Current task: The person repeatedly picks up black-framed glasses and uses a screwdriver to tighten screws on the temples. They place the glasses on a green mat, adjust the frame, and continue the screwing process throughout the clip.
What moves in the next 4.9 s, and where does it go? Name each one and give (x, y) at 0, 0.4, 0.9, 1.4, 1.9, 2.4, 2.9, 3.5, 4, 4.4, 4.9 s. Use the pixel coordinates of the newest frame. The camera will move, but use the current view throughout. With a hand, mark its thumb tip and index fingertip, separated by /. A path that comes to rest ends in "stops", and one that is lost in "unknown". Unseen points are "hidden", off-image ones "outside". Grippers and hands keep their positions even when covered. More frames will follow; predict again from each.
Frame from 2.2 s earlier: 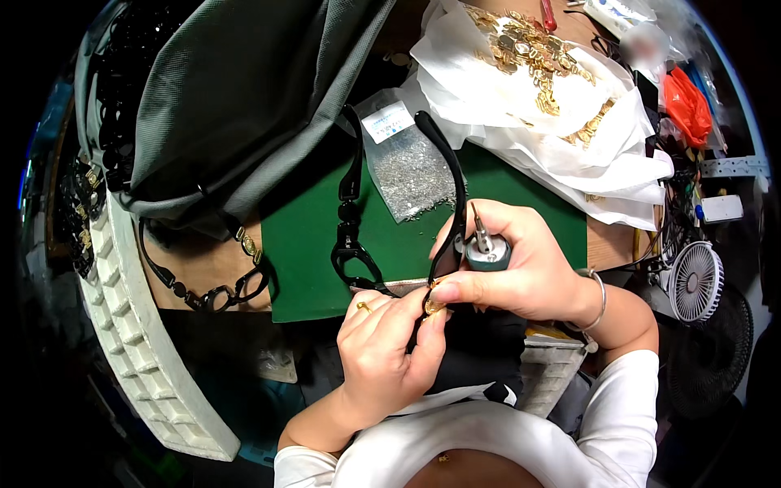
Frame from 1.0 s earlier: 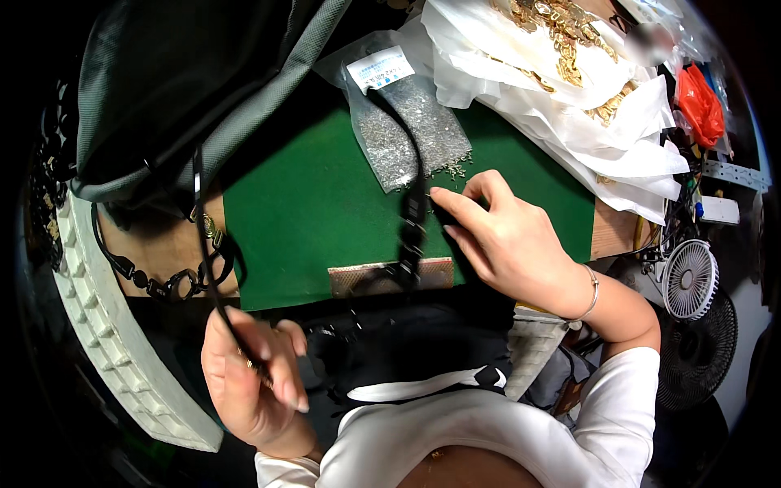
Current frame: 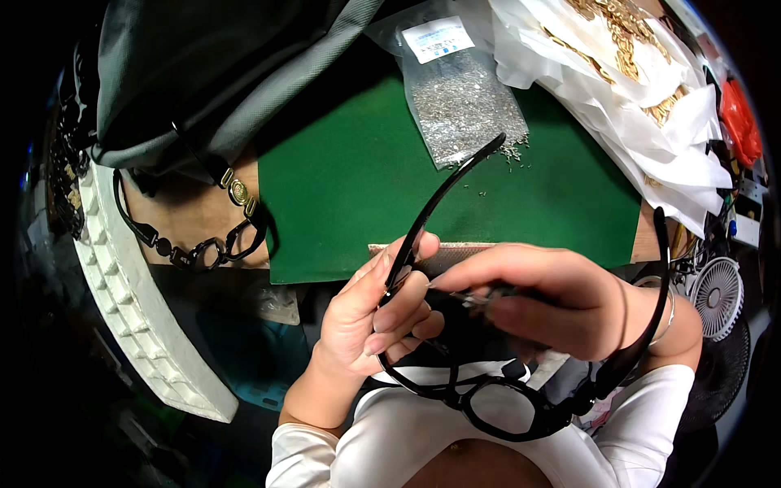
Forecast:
electric screwdriver: (506, 305) (494, 322) (506, 331) (540, 237) (515, 208) (497, 325) (493, 339) (516, 323) (506, 215) (512, 211) (525, 206)
black glasses frame: (455, 393) (468, 395) (469, 385) (470, 385) (470, 368) (463, 376) (476, 376) (497, 363) (247, 275) (224, 252) (83, 223)
black glasses frame: (225, 250) (225, 250) (225, 250) (225, 250) (225, 250) (225, 250) (225, 250) (225, 250) (225, 250) (228, 261) (87, 224)
gold temple ornament: hidden hidden hidden (374, 336) (366, 306) hidden hidden (411, 289) hidden hidden hidden
left hand: (375, 254)/(426, 231) (385, 254)/(433, 234) (395, 253)/(443, 234) (351, 254)/(409, 284) (338, 275)/(410, 229) (379, 258)/(434, 225) (391, 261)/(446, 231) (445, 290)/(427, 223) (175, 295)/(159, 281) (238, 278)/(239, 241) (90, 237)/(86, 216)
right hand: (495, 307)/(455, 292) (477, 303)/(436, 298) (471, 295)/(447, 290) (517, 242)/(502, 210) (501, 226)/(486, 194) (474, 296)/(446, 310) (457, 301)/(437, 298) (490, 300)/(461, 287) (497, 220)/(491, 198) (496, 212)/(495, 201) (511, 202)/(512, 200)

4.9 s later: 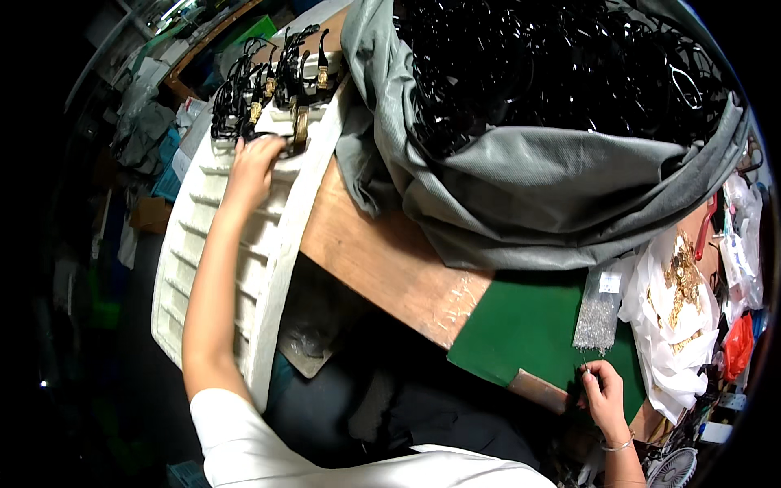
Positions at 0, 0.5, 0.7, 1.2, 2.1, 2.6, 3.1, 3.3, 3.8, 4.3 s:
electric screwdriver: (591, 381) (594, 385) (580, 380) (634, 387) (660, 257) (674, 271) (631, 389) (620, 399) (625, 381) (585, 371)
black glasses frame: hidden hidden hidden hidden (546, 365) (565, 365) (572, 387) (577, 383) (574, 386) (570, 388)
gold temple ornament: hidden hidden hidden hidden hidden hidden (603, 392) (591, 391) (583, 403) (551, 374)
left hand: (265, 159)/(281, 142) (358, 100)/(358, 81) (412, 42)/(393, 50) (238, 62)/(260, 3) (551, 396)/(560, 368) (567, 400)/(575, 368) (579, 408)/(593, 385) (576, 403)/(589, 386) (573, 407)/(582, 397) (557, 394)/(551, 379)
right hand: (585, 376)/(584, 375) (587, 380)/(587, 380) (574, 377)/(576, 373) (644, 366)/(636, 369) (661, 272)/(663, 267) (667, 277)/(671, 266) (606, 397)/(614, 391) (594, 401)/(608, 391) (600, 395)/(608, 375) (565, 390)/(585, 351)

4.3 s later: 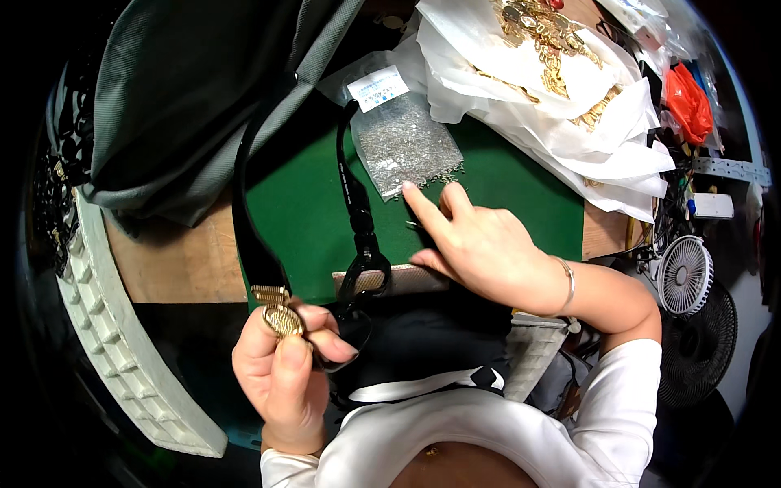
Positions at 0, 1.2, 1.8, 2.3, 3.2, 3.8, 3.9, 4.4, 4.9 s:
electric screwdriver: (442, 222) (453, 221) (447, 334) (454, 333) (446, 327) (473, 303) (478, 245) (454, 214) (450, 215)
black glasses frame: (348, 305) (430, 374) (426, 384) (427, 379) (425, 377) (430, 379) (427, 378) (425, 353) (412, 360)
gold temple ornament: (279, 314) (342, 325) hidden hidden hidden hidden hidden hidden hidden
left hand: (289, 348)/(310, 306) (329, 288)/(378, 269) (341, 279)/(391, 262) (348, 278)/(398, 259) (349, 277)/(397, 259) (337, 270)/(384, 250) (324, 272)/(371, 260) (309, 292)/(351, 251) (328, 273)/(347, 230)
right hand: (430, 260)/(421, 197) (463, 239)/(437, 207) (421, 308)/(386, 313) (418, 304)/(399, 307) (417, 291)/(387, 302) (446, 274)/(422, 280) (465, 251)/(453, 232) (443, 232)/(427, 204) (445, 230)/(422, 199)

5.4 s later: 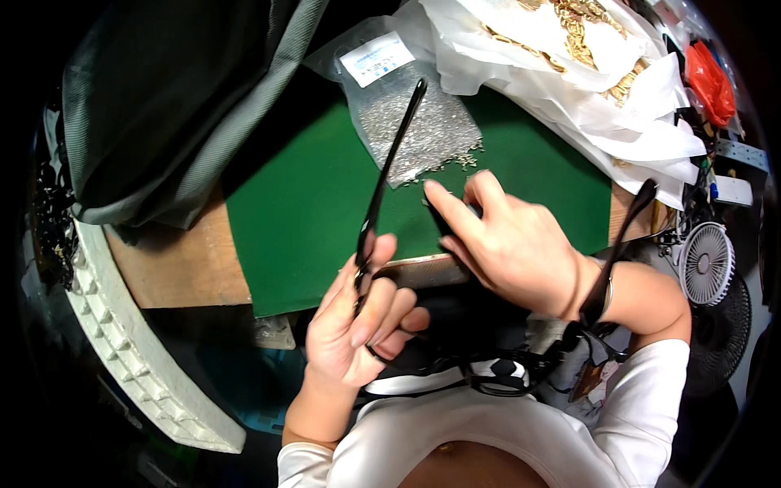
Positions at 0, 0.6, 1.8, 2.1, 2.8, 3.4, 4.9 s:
electric screwdriver: (470, 213) (496, 210) (468, 338) (476, 339) (497, 282) (571, 150) (535, 268)
black glasses frame: (454, 364) (452, 360) (458, 376) (457, 364) (418, 355) (293, 296) (373, 298)
left hand: (342, 270)/(383, 226) (340, 284)/(378, 240) (361, 280)/(406, 254) (361, 282)/(410, 253) (278, 263)/(311, 232) (361, 355)/(308, 347) (441, 324)/(432, 284)
right hand: (461, 240)/(441, 192) (487, 227)/(466, 197) (445, 320)/(418, 315) (440, 311)/(431, 323) (477, 256)/(460, 251) (541, 152)/(542, 142) (462, 316)/(471, 286)

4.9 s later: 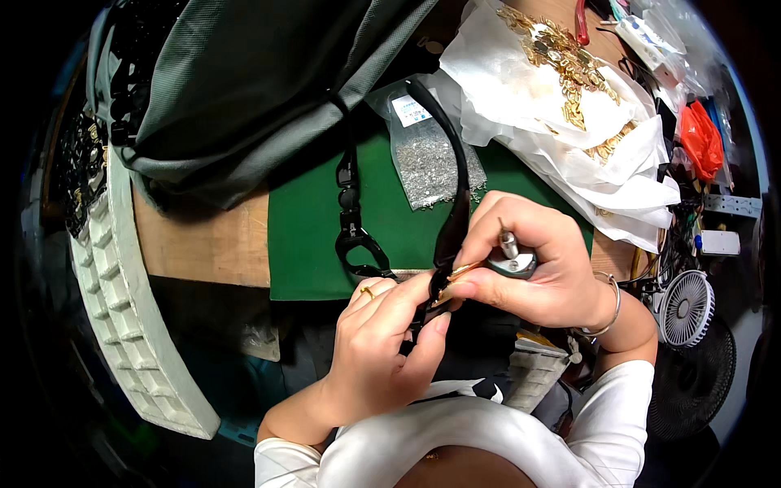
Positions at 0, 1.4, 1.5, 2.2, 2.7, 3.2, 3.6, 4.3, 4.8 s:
electric screwdriver: (511, 257) (482, 249) (496, 233) (496, 235) (484, 288) (463, 326) (473, 331) (492, 305) (491, 233)
black glasses frame: (393, 278) (390, 295) (377, 302) (449, 367) (434, 385) (443, 390) (444, 386) (443, 383) (463, 358)
gold temple ornament: (449, 287) (324, 332) (307, 338) (371, 327) hidden hidden hidden (379, 314) (386, 337)
left hand: (439, 315)/(437, 277) (337, 344)/(313, 283) (302, 335)/(303, 301) (351, 287)/(388, 310) (360, 276)/(409, 263) (374, 278)/(418, 270) (383, 273)/(424, 269) (373, 273)/(418, 259) (367, 328)/(413, 278)
right hand: (459, 289)/(467, 268) (473, 271)/(476, 221) (492, 253)/(489, 212) (489, 250)/(473, 223) (472, 290)/(444, 264) (451, 313)/(423, 313) (446, 303)/(420, 307) (475, 298)/(455, 292) (478, 248)/(468, 222)

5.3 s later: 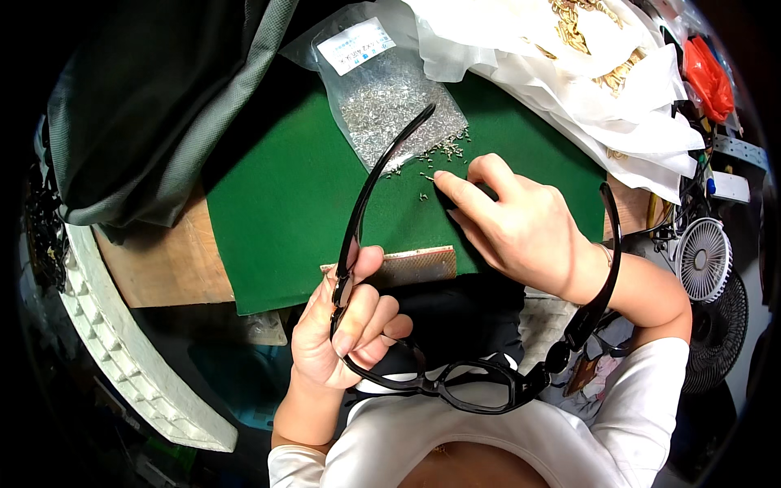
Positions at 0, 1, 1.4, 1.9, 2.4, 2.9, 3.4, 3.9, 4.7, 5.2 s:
electric screwdriver: (483, 195) (455, 349) (457, 332) (461, 216) (452, 213) (453, 219) (559, 47) outside (519, 249) (532, 250)
black glasses frame: (430, 382) (444, 382) (445, 375) (192, 295) (205, 286) stops
black glasses frame: hidden hidden hidden hidden hidden hidden (217, 452) (311, 315) (369, 302) (326, 312)
gold temple ornament: hidden hidden hidden (215, 241) (198, 220) stops
gold temple ornament: hidden hidden hidden hidden hidden hidden hidden hidden (430, 295) (321, 342)
left hand: (317, 271)/(373, 237) (342, 274)/(389, 245) (346, 258)/(398, 235) (144, 293)/(130, 272) unknown
right hand: (471, 214)/(453, 183) (416, 323)/(404, 317) (417, 306)/(405, 301) (439, 236)/(434, 208) (440, 232)/(436, 206) (428, 234)/(425, 208) (551, 45)/(554, 37) outside (452, 291)/(481, 250) (480, 315)/(456, 206)

